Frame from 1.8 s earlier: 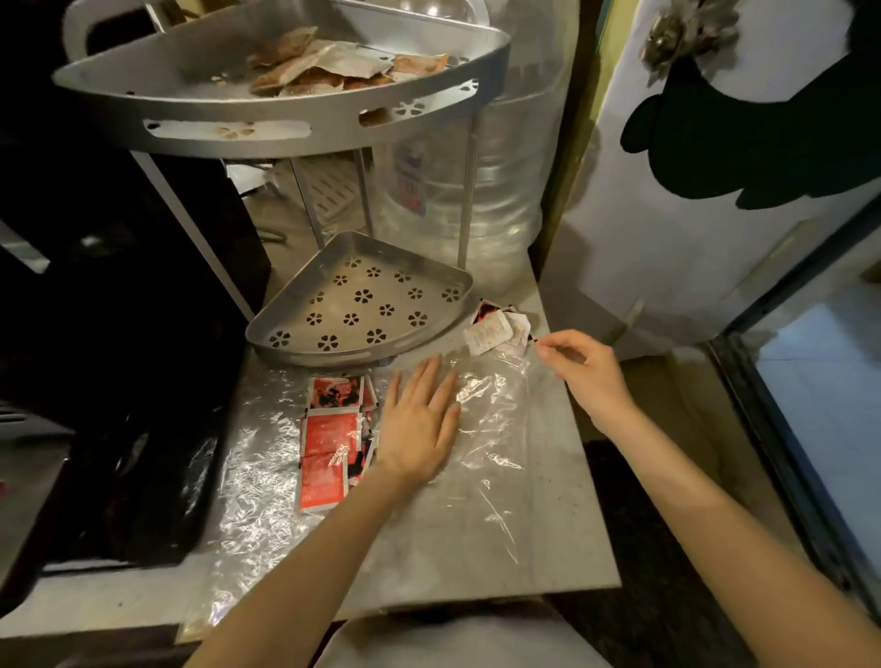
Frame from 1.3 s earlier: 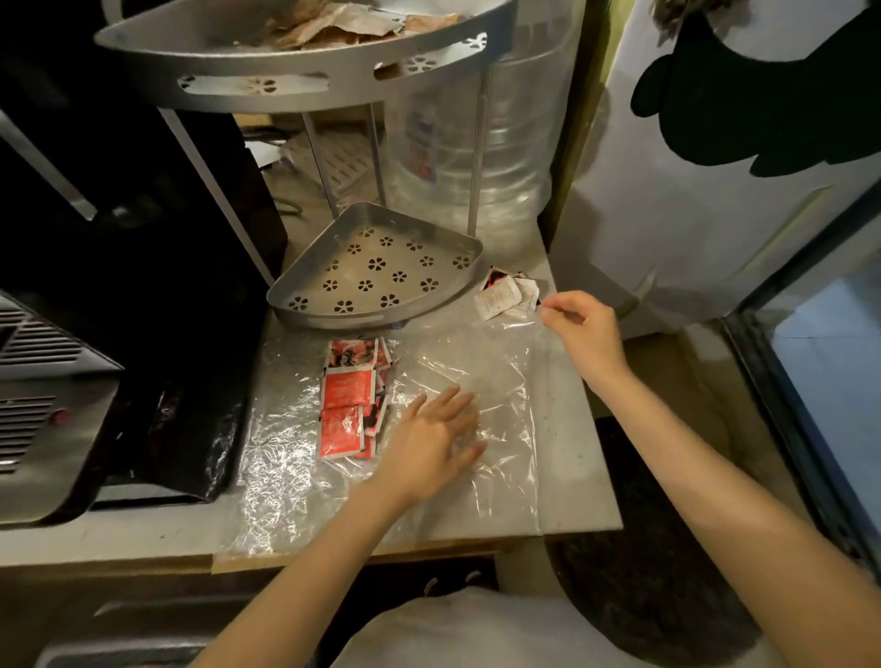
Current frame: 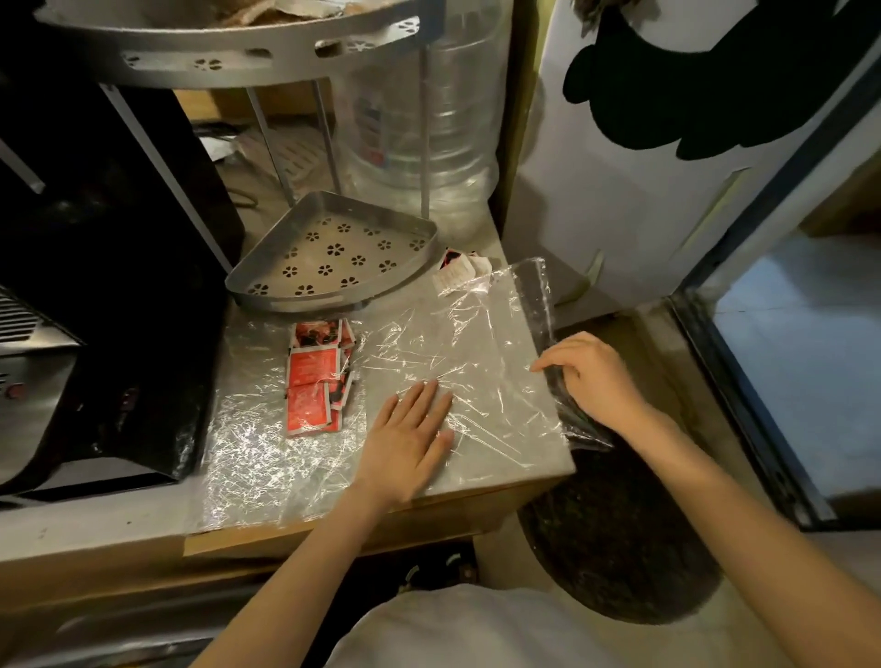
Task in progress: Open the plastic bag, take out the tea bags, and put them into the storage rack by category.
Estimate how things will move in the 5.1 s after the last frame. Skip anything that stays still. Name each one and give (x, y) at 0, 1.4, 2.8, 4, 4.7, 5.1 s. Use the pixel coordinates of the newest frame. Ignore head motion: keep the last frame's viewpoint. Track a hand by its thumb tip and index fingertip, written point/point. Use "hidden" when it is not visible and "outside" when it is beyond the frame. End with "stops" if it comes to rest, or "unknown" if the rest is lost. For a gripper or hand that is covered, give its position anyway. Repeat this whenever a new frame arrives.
clear plastic bag: (399, 393) (353, 419) (348, 411) (378, 407) stops
bunch of red tea bags: (318, 376) (318, 374) (361, 378) (420, 372) stops
left hand: (451, 431)/(451, 386) (332, 408)/(285, 408) (336, 406)/(329, 395) (316, 362)/(322, 384) (362, 397)/(355, 381) (382, 397)/(372, 371)
right hand: (568, 364)/(533, 369) (326, 342)/(340, 319) (344, 345)/(339, 327) (446, 305)/(442, 303) (468, 338)/(467, 338) (456, 362)/(461, 346)

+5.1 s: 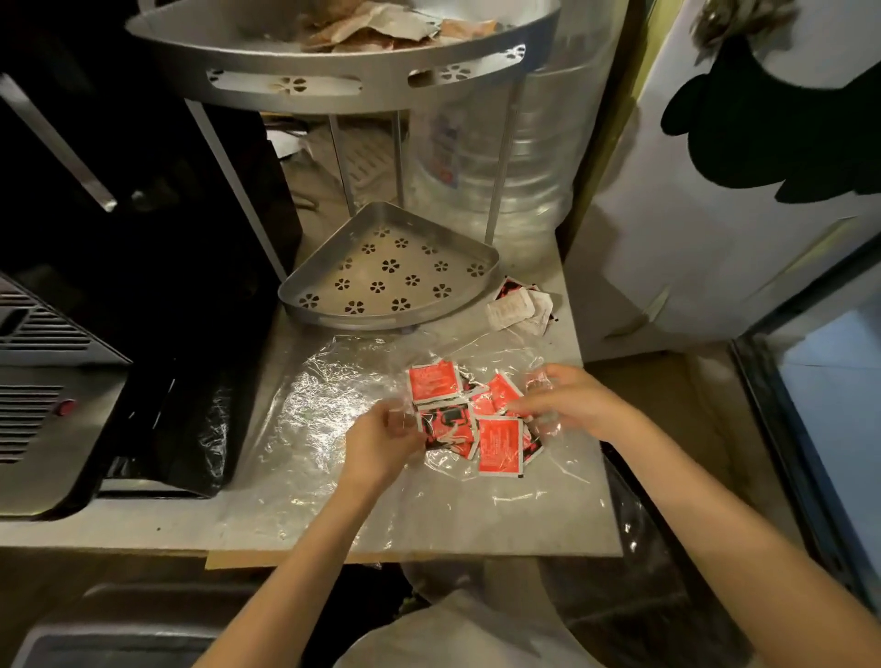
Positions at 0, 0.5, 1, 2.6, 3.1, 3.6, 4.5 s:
clear plastic bag: (420, 441) (434, 441) (421, 426) (356, 345) (378, 350) (375, 338) (358, 339)
bunch of red tea bags: (471, 416) (475, 413) (450, 363) (395, 245) (402, 264) (392, 250) (386, 273)
left hand: (422, 436)/(415, 405) (431, 412)/(420, 396) (434, 384)/(419, 347) (375, 228)/(365, 216) (399, 286)/(388, 277) (386, 277)/(365, 233) (311, 228)/(306, 216)
right hand: (506, 409)/(512, 389) (508, 418)/(506, 405) (479, 360)/(476, 353) (419, 236)/(437, 232) unknown

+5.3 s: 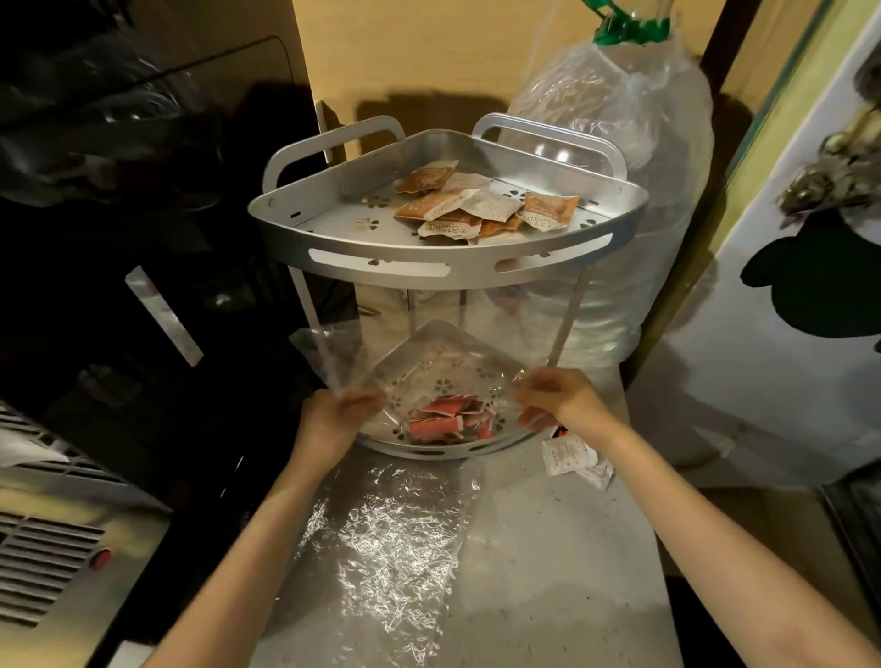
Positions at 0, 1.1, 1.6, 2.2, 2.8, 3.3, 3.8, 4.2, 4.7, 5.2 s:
clear plastic bag: (406, 489) (408, 485) (417, 484) (436, 550) outside outside outside outside (303, 648) (325, 653)
bunch of red tea bags: (452, 419) (447, 413) (441, 400) stops
left hand: (382, 401)/(380, 389) (399, 395)/(395, 398) (387, 378)/(376, 359) (348, 378)/(366, 349) (360, 459)/(391, 473) (330, 546)/(325, 525) (367, 612)/(327, 537) (393, 592)/(378, 521) (375, 590)/(356, 526) (379, 577)/(361, 522)
right hand: (513, 397)/(511, 386) (533, 376)/(530, 364) (536, 366)/(535, 355) (587, 347)/(575, 372) (607, 448)/(585, 444) (572, 449)/(537, 476) (468, 444)/(458, 446) (377, 475)/(363, 432) (374, 528)/(380, 506) (373, 554)/(380, 490)

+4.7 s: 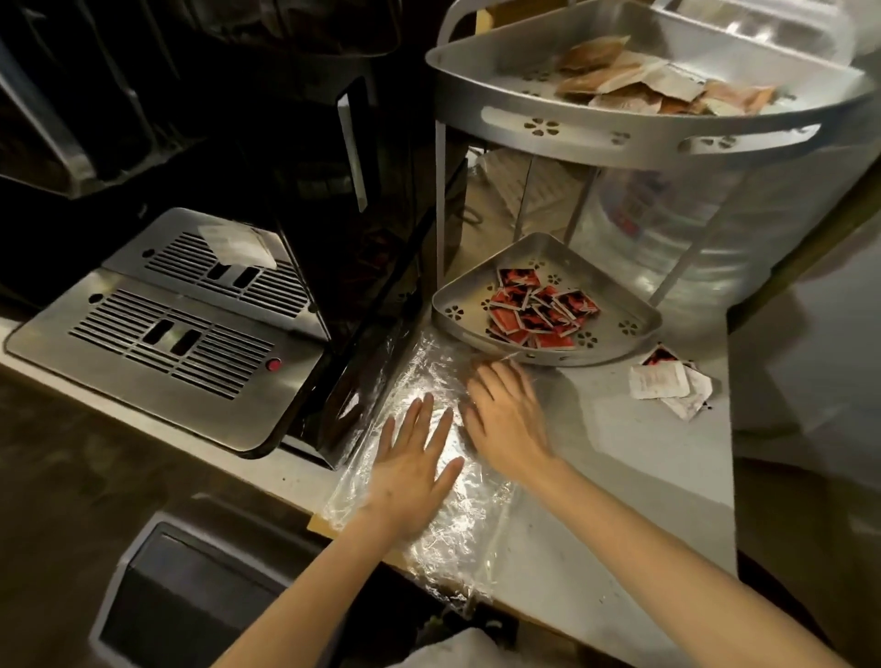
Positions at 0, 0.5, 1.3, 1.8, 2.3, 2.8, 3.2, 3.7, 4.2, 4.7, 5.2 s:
clear plastic bag: (434, 461) (448, 470) (526, 378) stops
white and orange tea bag: (658, 380) (658, 380) (677, 382) (663, 383) (703, 347) (852, 31) (569, 48) (557, 110) (533, 99) stops
white and orange tea bag: (691, 394) (691, 394) (696, 395) (688, 395) (748, 349) outside (653, 46) (621, 92) stops
pair of red and black tea bags: (661, 355) (661, 355) (661, 355) (661, 355) (661, 355) (661, 355) (661, 355) (661, 355) (661, 355) (661, 355) (687, 383)
left hand: (461, 455)/(449, 402) (468, 445)/(452, 401) (676, 396)/(689, 350) (657, 380)/(662, 363) (702, 341)/(710, 331) (836, 22)/outside (569, 23)/(593, 6) (554, 72)/(556, 106) outside (688, 366)/(694, 339) (665, 379)/(672, 360)
right hand: (467, 405)/(470, 391) (464, 426)/(470, 378) (698, 402)/(726, 361) (689, 394)/(704, 375) (744, 338)/(746, 323) outside (661, 23)/(650, 20) (653, 64)/(610, 78) outside (725, 381)/(746, 358) (679, 394)/(693, 377)

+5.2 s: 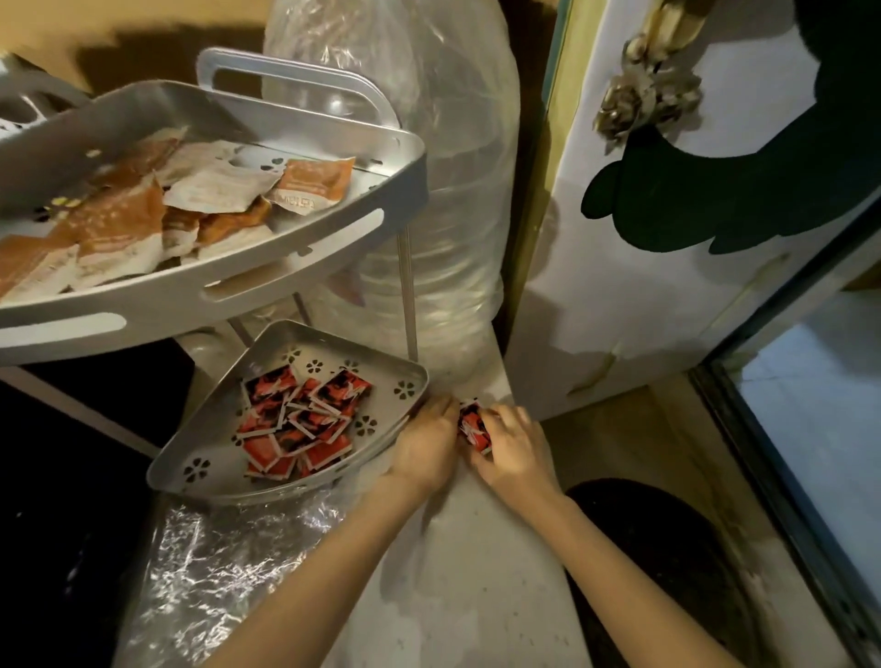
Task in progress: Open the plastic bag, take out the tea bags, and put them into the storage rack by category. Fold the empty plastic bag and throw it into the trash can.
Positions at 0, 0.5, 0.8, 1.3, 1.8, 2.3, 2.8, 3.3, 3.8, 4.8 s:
clear plastic bag: (227, 572) (227, 572) (227, 572) (227, 572) (227, 572) (227, 572) outside outside outside outside
pair of red and black tea bags: (474, 427) (481, 433) (452, 417) (339, 383) (342, 392) (313, 416) hidden hidden hidden hidden
left hand: (456, 429)/(458, 403) (448, 445)/(460, 395) (429, 422)/(430, 416) (307, 387)/(318, 367) (319, 385)/(314, 355) (262, 453)/(260, 415) (222, 624)/(160, 571) (235, 656)/(164, 610) (230, 633)/(170, 596) (191, 657)/(190, 589)
right hand: (468, 446)/(481, 412) (492, 433)/(490, 422) (461, 410)/(460, 413) (362, 372)/(352, 364) (363, 401)/(361, 398) (329, 447)/(319, 402) (307, 581)/(342, 529) outside/(294, 664) (341, 582)/(368, 530) (374, 598)/(364, 526)

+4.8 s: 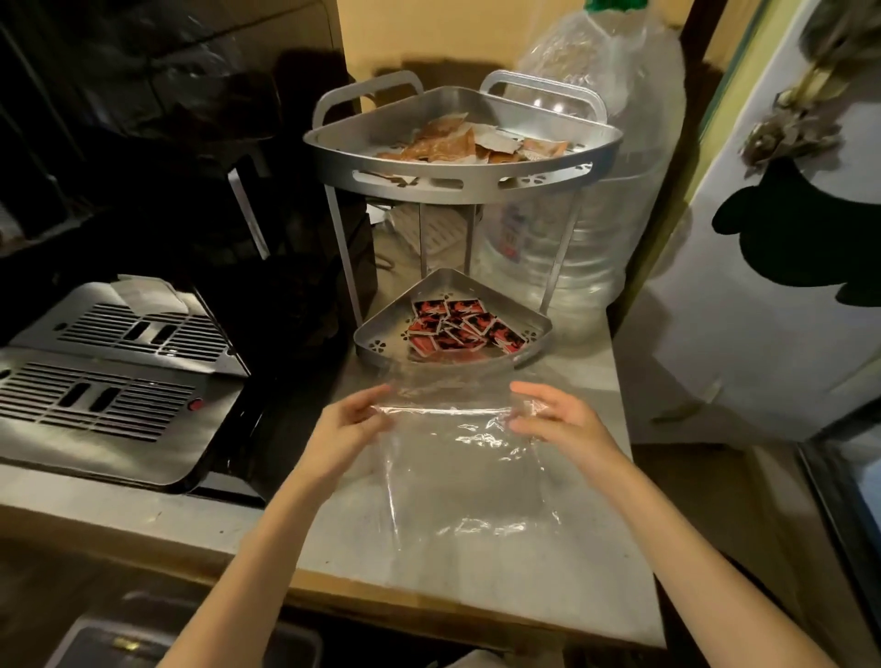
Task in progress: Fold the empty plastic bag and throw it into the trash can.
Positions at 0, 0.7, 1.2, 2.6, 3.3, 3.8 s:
clear plastic bag: (461, 461) (465, 441) (445, 509) outside outside outside
black trash can swing lid: (124, 652) (124, 652) (124, 652) (124, 652) outside outside
left hand: (395, 417)/(397, 384) (390, 416)/(385, 414) (366, 505)/(356, 476) outside outside outside
right hand: (509, 425)/(506, 386) (502, 392)/(500, 381) (463, 425)/(462, 424) outside outside outside

